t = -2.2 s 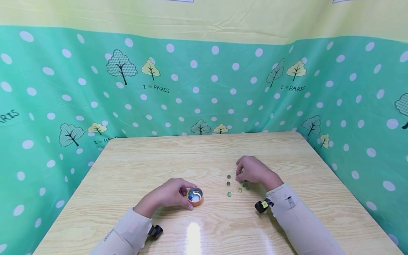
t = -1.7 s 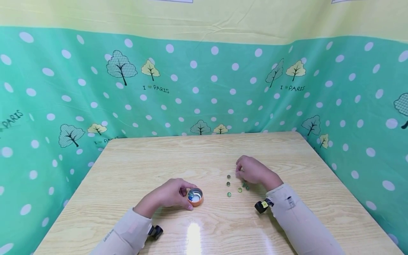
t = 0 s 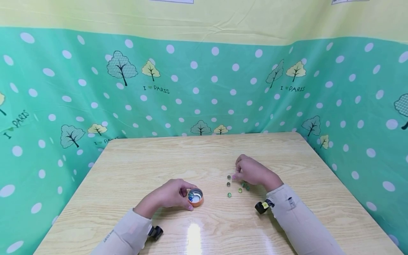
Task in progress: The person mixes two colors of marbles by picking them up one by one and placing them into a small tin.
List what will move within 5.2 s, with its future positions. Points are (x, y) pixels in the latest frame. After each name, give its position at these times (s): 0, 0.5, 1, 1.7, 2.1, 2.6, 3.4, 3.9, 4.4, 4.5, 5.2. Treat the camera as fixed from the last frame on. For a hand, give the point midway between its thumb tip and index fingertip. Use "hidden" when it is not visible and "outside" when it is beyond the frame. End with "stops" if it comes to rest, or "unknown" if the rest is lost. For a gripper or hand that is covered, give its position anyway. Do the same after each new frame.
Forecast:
green glass marble: hidden hidden (230, 175) (225, 175) (221, 173) (216, 176) (210, 181) (206, 185) (204, 189) (203, 190) (200, 193)
right hand: (234, 179) (232, 179) (228, 179) (223, 178) (219, 177) (214, 179) (207, 184) (203, 188) (201, 193) (200, 193) (197, 197)

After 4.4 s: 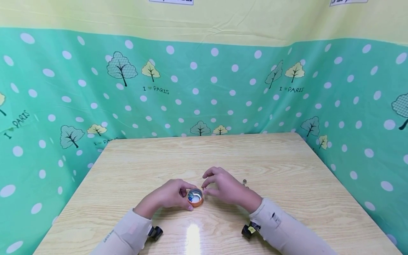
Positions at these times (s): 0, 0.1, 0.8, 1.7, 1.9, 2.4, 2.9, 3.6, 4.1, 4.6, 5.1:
green glass marble: (203, 189) (203, 190) (200, 193) (198, 194) (198, 194) (197, 195) (197, 196) hidden hidden hidden hidden
right hand: (200, 193) (200, 194) (197, 197) (195, 197) (195, 196) (195, 196) (195, 196) (199, 191) (203, 185) (208, 180) (214, 177)

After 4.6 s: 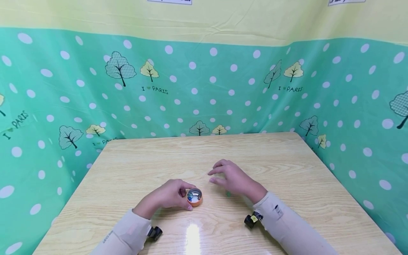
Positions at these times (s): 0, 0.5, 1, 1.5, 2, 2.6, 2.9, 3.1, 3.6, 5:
right hand: (207, 180) (213, 176) (217, 175) (221, 175) (223, 177) (222, 179) (223, 180) (223, 180) (223, 180) (225, 176)

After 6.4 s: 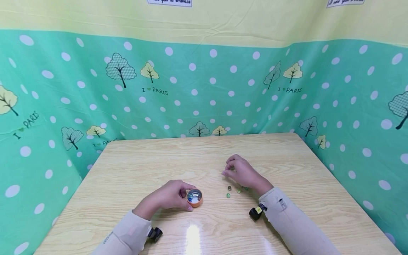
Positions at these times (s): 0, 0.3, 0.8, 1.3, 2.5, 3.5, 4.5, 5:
green glass marble: hidden hidden (222, 167) (220, 167) (215, 173) (208, 179) (202, 189) (200, 193)
right hand: (222, 175) (223, 173) (220, 174) (217, 173) (211, 177) (205, 182) (198, 193) (196, 197)

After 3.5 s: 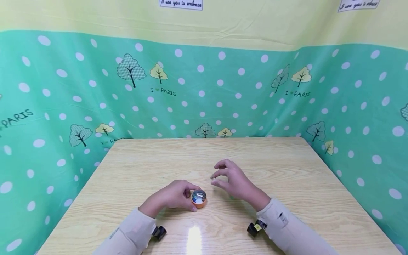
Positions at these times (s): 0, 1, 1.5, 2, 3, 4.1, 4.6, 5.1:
green glass marble: (213, 179) (207, 190) (205, 193) (204, 194) (201, 194) hidden hidden hidden
right hand: (210, 183) (203, 193) (200, 197) (199, 198) (199, 199) (209, 190) (216, 187) (221, 187)

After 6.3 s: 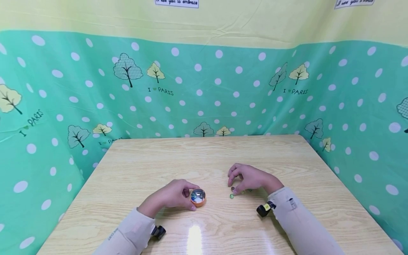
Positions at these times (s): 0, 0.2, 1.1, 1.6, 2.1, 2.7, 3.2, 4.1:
dark green glass marble: (233, 188) (233, 188) (232, 188) hidden hidden hidden hidden (219, 182)
right hand: (229, 191) (230, 192) (230, 192) (228, 186) (228, 185) (224, 186) (220, 185) (215, 187)

